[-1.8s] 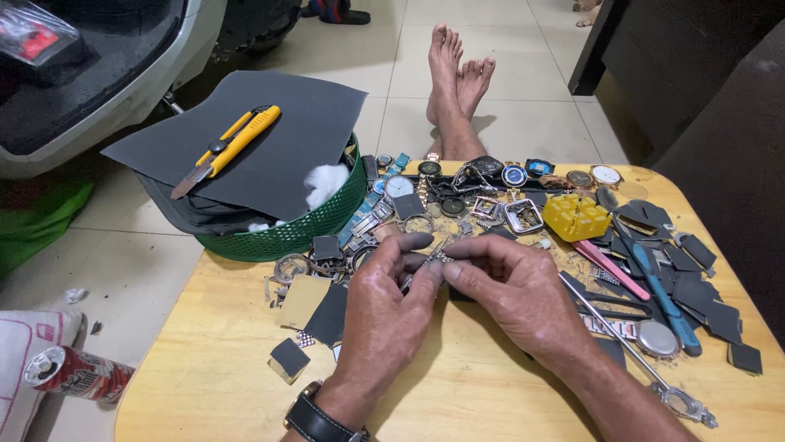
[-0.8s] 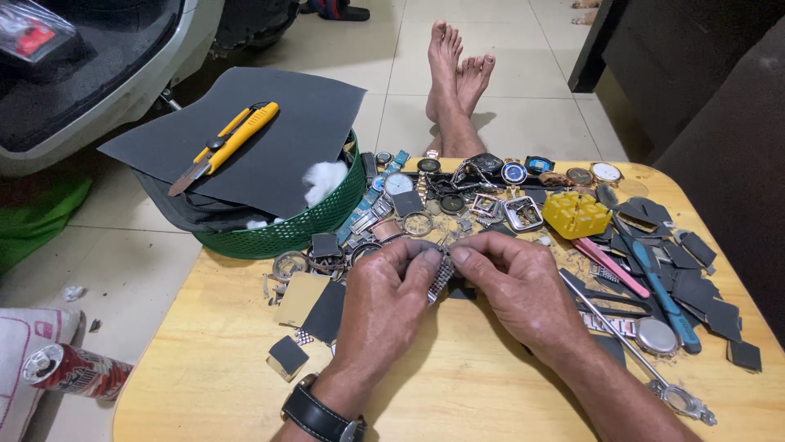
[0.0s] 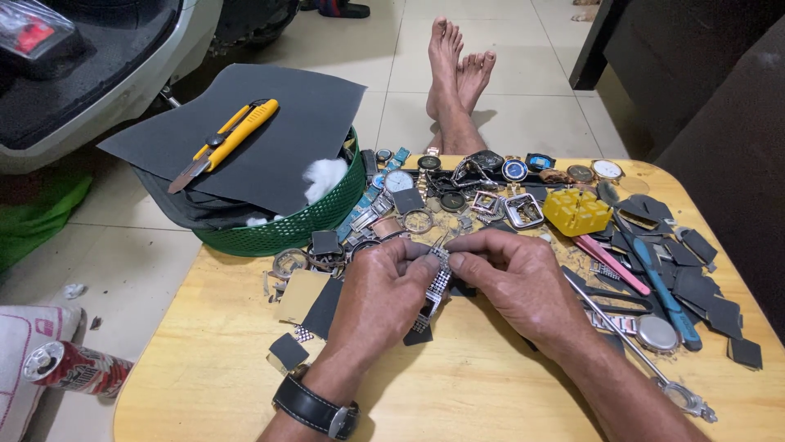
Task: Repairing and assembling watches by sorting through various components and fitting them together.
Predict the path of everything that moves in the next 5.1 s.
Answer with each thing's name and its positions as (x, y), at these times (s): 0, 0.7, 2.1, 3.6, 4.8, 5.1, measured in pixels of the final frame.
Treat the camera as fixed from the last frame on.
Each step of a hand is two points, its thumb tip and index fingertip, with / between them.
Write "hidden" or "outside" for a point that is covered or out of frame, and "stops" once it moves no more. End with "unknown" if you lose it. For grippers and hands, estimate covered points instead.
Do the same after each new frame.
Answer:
silver metal link watch band: (437, 282) (439, 281) (441, 283) (423, 268) stops
left hand: (430, 266)/(437, 264) (427, 269)/(437, 269) (435, 263)/(440, 261) (413, 250)/(420, 252) stops
right hand: (455, 264)/(451, 248) (461, 271)/(436, 245) (462, 267)/(463, 250) (480, 253)/(474, 237) (459, 259)/(459, 234) (459, 260)/(465, 231)

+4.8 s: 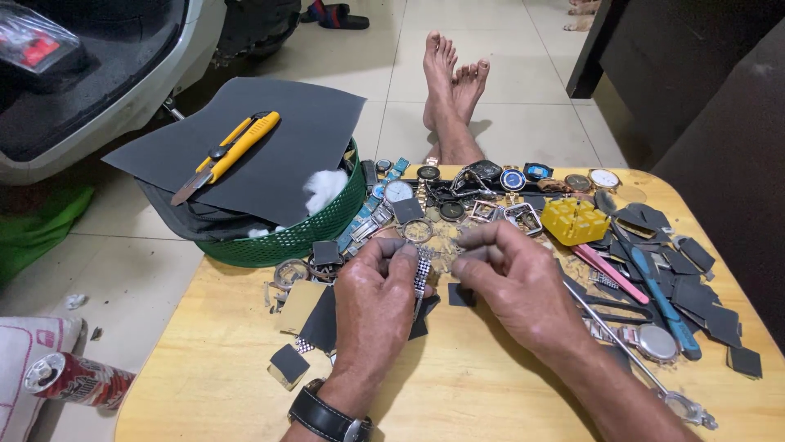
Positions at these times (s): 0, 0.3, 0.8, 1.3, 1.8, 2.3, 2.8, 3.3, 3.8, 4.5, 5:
right hand: (461, 269)/(460, 244) (460, 270)/(466, 241) (460, 270)/(466, 242) (461, 269)/(470, 244) (463, 271)/(467, 246) (458, 273)/(475, 252) (466, 265)/(446, 244) (453, 274)/(454, 255) (457, 270)/(457, 249) (456, 270)/(457, 248) (449, 269)/(450, 254)

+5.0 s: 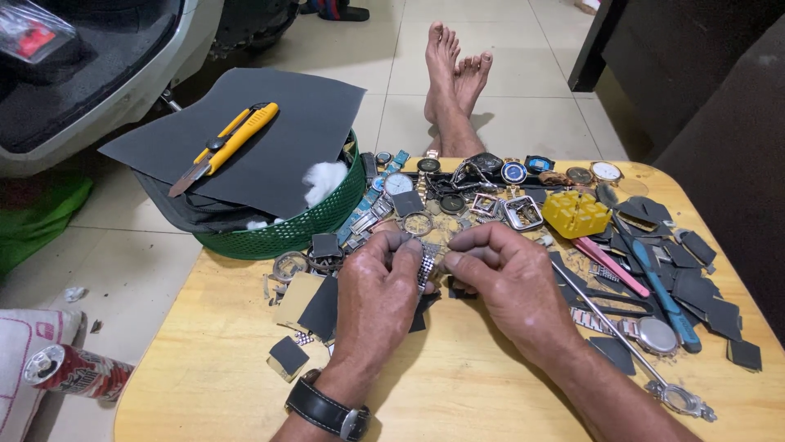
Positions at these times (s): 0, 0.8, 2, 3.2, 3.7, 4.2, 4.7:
silver metal link watch band: (427, 266) (435, 255) (448, 274) (443, 279) (444, 277) (439, 248) (461, 280)
small steel-handled watch hammer: (607, 322) (607, 322) (485, 260) (477, 271) (474, 274) (523, 261) (639, 334)
left hand: (410, 248)/(426, 256) (428, 254)/(437, 281) (448, 284)/(444, 286) (443, 285)/(446, 290) (444, 287)/(440, 290) (443, 258)/(445, 234) (466, 284)/(470, 285)
right hand: (448, 261)/(449, 245) (451, 264)/(434, 243) (499, 276)/(495, 274) (490, 285)/(484, 277) (486, 289)/(481, 280) (536, 262)/(543, 254) (476, 265)/(477, 249)

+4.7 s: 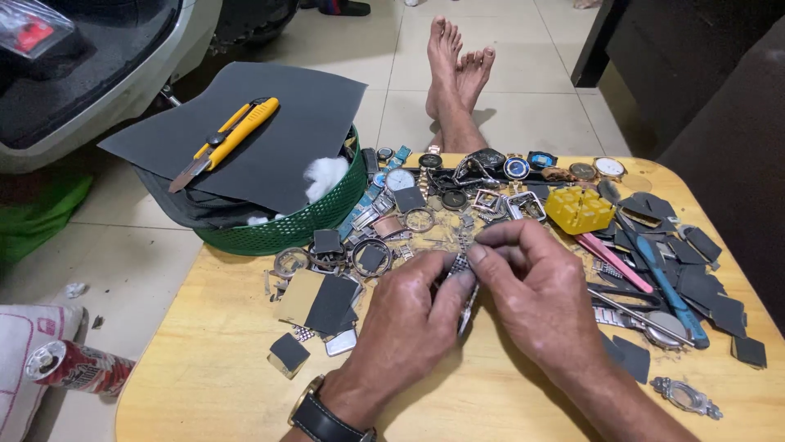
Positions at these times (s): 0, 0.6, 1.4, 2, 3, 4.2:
silver metal link watch band: (462, 276) (432, 276) (393, 261) (397, 258) (401, 255) (406, 256)
left hand: (467, 280)/(471, 281) (421, 250)/(433, 264) (368, 231)/(391, 247) (378, 231)/(396, 250) (384, 230)/(402, 249) (388, 231)/(405, 248)
right hand: (478, 261)/(478, 245) (506, 238)/(513, 226) (441, 255)/(441, 243) (476, 226)/(486, 216) (496, 194)/(495, 205) (537, 182)/(542, 179)

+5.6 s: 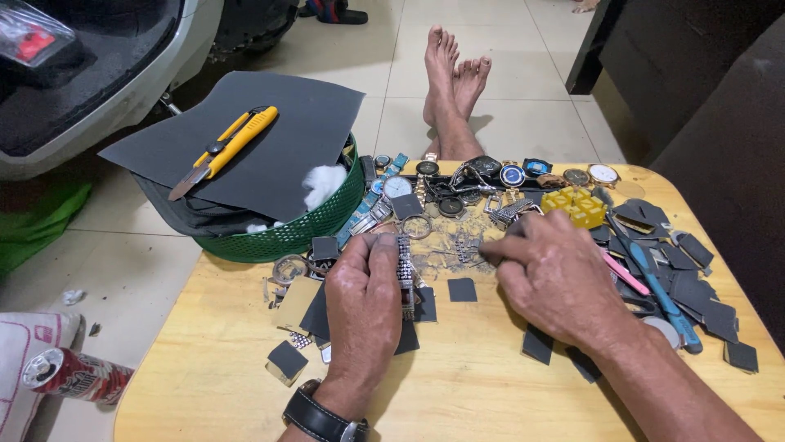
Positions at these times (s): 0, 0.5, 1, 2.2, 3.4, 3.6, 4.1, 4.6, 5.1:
silver metal link watch band: (405, 270) (405, 270) (403, 268) (382, 261) (401, 268) (406, 270) stops
left hand: (388, 242)/(403, 257) (389, 241)/(404, 257) (387, 240)/(403, 252) (359, 235)/(380, 249) (384, 240)/(403, 253) (389, 242)/(406, 252) (396, 244)/(410, 255) stops
right hand: (503, 258)/(488, 249) (495, 252)/(482, 236) (473, 261)/(457, 243) (433, 258)/(420, 227) (484, 288)/(465, 270) (486, 276)/(478, 264) (453, 253)/(464, 262) (487, 223)/(478, 189) (502, 218)/(490, 205)

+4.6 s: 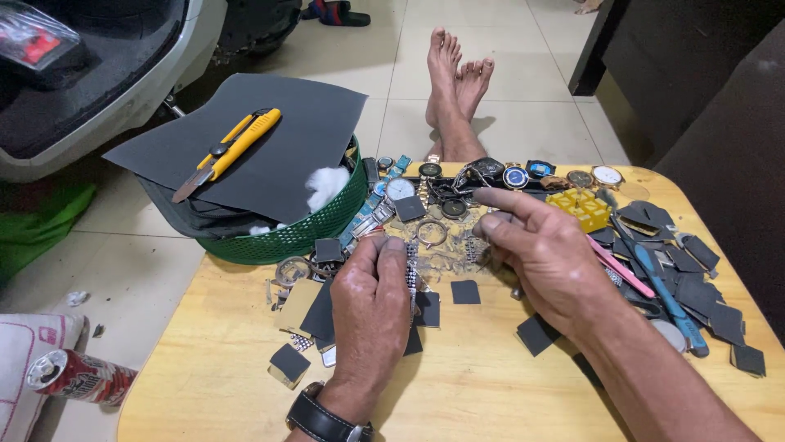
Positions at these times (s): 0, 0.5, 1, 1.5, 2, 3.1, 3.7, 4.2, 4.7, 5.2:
right hand: (488, 224)/(479, 190) (503, 219)/(491, 206) (469, 262)/(471, 232) (493, 256)/(467, 244) (519, 248)/(499, 237) (508, 264)/(501, 260) (487, 253)/(490, 259) (510, 221)/(501, 196) (507, 225)/(501, 211) (489, 255)/(486, 240)

